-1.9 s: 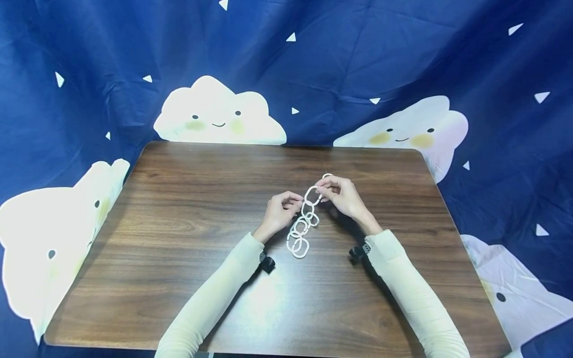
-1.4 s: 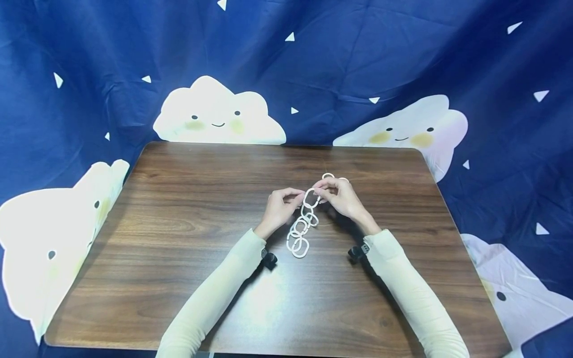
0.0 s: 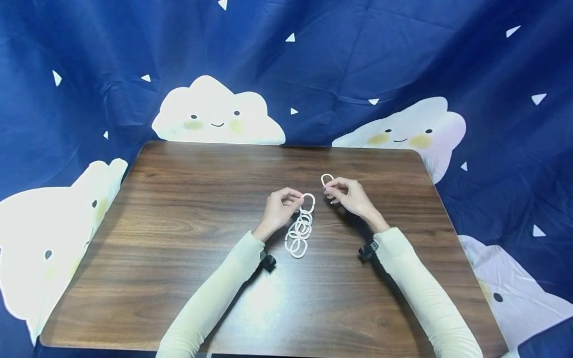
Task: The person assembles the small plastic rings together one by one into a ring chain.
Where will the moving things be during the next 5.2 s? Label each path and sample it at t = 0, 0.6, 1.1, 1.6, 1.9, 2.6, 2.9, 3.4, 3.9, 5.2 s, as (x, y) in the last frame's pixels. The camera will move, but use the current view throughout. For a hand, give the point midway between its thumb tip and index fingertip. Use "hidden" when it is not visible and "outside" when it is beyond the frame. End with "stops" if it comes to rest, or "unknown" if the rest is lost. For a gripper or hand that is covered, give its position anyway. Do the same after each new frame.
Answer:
white plastic ring: (342, 184) (342, 185) (342, 185) (342, 185) (342, 187) (343, 189) (343, 191) (341, 195) (338, 196) (325, 195)
right hand: (332, 188) (349, 184) (349, 182) (348, 182) (347, 184) (347, 189) (348, 189) (352, 188) (350, 189) (338, 190)

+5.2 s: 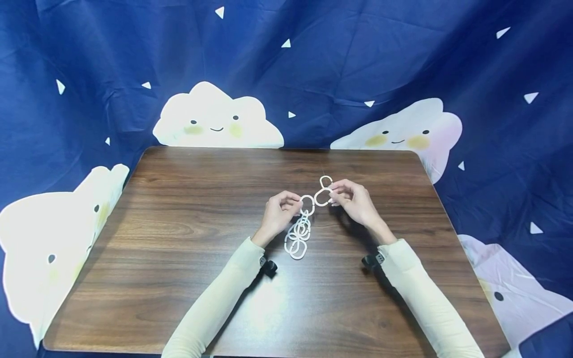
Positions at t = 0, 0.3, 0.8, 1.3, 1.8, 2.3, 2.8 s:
white plastic ring: (323, 197) (320, 198) (316, 200) (314, 200) (313, 201) stops
right hand: (336, 191) (333, 193) (328, 195) (326, 196) (323, 197) (322, 198) (322, 193)

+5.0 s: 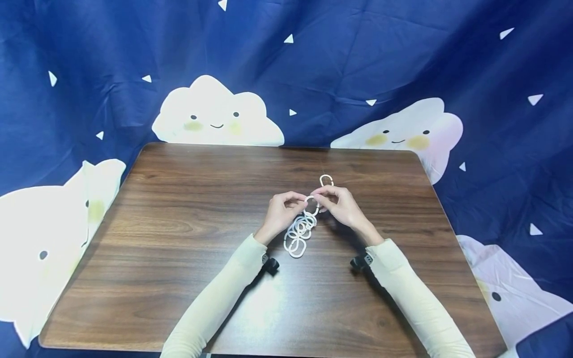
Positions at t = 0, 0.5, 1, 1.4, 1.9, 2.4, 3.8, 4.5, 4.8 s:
right hand: (319, 196) (327, 189) (336, 186) (338, 182) (334, 178) (330, 179) (341, 184) stops

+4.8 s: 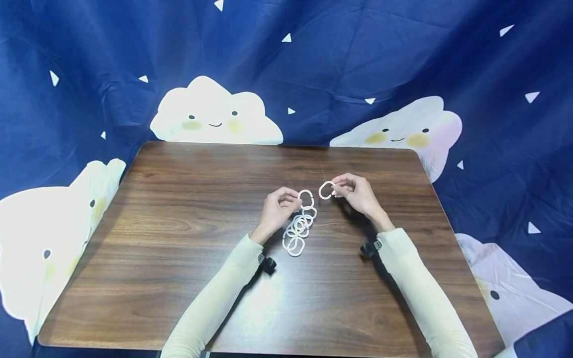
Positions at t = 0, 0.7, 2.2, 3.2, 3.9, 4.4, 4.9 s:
white plastic ring: (309, 213) (310, 212) (311, 213) (310, 215) (314, 214) (317, 208) (325, 203)
white plastic ring: (306, 199) (306, 199) (308, 200) (309, 201) (317, 202) (325, 197) (336, 193)
white plastic ring: (327, 190) (321, 193) (314, 193) (313, 194) (320, 188) (331, 184) (343, 179)
left hand: (307, 199) (307, 199) (309, 200) (308, 200) (308, 204) (301, 211) (299, 223)
right hand: (340, 184) (334, 188) (325, 190) (324, 189) (332, 182) (343, 177) (356, 173)

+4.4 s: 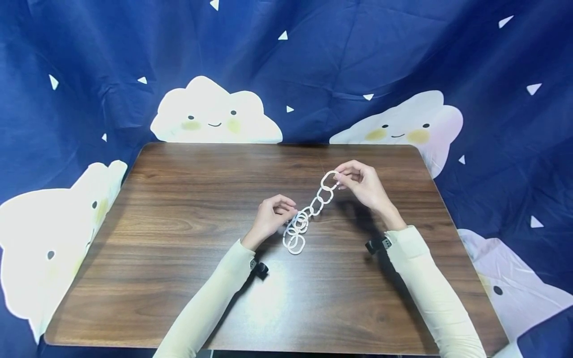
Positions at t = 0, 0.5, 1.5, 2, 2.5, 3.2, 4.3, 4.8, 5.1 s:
white plastic ring chain: (304, 218) (307, 216) (323, 210) (328, 208) (330, 205) (331, 204) (321, 188) (320, 186) (315, 185)
white plastic ring: (317, 206) (325, 200) (340, 192) (346, 190) (353, 186) (358, 186) (354, 181) (353, 180) (347, 180)
white plastic ring: (325, 195) (336, 190) (349, 181) (356, 178) (364, 175) (370, 176) (371, 176) (369, 177) (363, 178)
white plastic ring: (330, 181) (342, 176) (358, 168) (365, 164) (375, 161) (385, 164) (390, 169) (387, 173) (380, 175)
left hand: (301, 209) (299, 221) (298, 230) (295, 231) (288, 231) (274, 215) (258, 195) (254, 192) (250, 189)
right hand: (342, 174) (355, 169) (371, 162) (379, 158) (388, 155) (395, 161) (400, 168) (398, 171) (391, 174)

